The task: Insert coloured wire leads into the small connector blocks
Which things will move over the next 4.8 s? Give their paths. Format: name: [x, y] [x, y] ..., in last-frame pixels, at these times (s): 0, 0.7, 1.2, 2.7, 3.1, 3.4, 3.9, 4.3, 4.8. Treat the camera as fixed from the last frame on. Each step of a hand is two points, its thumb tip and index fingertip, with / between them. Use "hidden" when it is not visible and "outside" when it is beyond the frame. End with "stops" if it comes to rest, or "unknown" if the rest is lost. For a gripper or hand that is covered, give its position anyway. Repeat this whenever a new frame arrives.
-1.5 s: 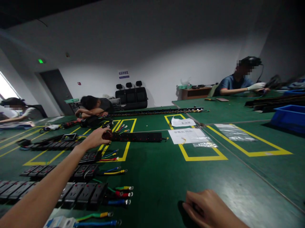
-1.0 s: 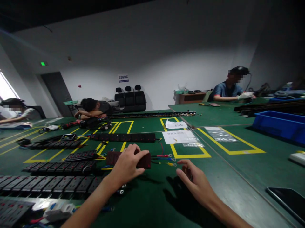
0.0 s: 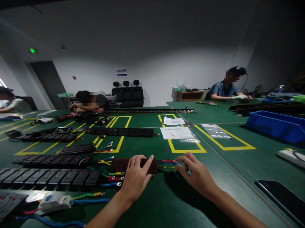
right hand: [179, 164]/[176, 161] [179, 166]/[174, 160] [180, 166]/[175, 160] [180, 161]/[182, 171] [181, 159]/[181, 166] stops

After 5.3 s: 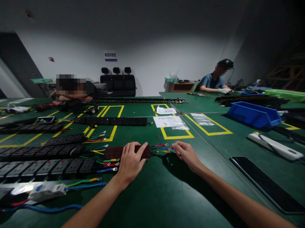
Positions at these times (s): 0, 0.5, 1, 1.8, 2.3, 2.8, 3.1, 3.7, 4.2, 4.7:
right hand: [171, 144]/[172, 150] [171, 144]/[172, 150] [171, 146]/[172, 153] [172, 144]/[172, 149] [172, 144]/[172, 149] [173, 147]/[171, 146] [169, 151]/[170, 150] stops

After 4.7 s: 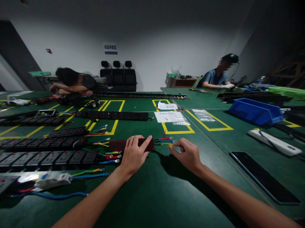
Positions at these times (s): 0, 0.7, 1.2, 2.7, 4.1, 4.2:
left hand: [145, 150]/[151, 136] [144, 146]/[146, 133] [145, 146]/[147, 133] [147, 151]/[150, 136] [139, 150]/[146, 136] [139, 150]/[147, 137]
right hand: [171, 145]/[176, 149] [174, 142]/[173, 143] [172, 143]/[172, 150] [171, 145]/[177, 153] stops

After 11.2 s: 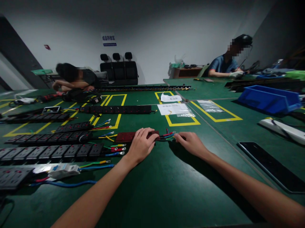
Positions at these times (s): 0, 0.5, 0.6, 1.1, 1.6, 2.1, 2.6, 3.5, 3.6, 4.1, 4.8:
left hand: [153, 141]/[158, 137] [153, 140]/[159, 138] [153, 140]/[159, 138] [153, 141]/[158, 134] [154, 142]/[154, 129] [158, 143]/[154, 129] [157, 142]/[154, 130] stops

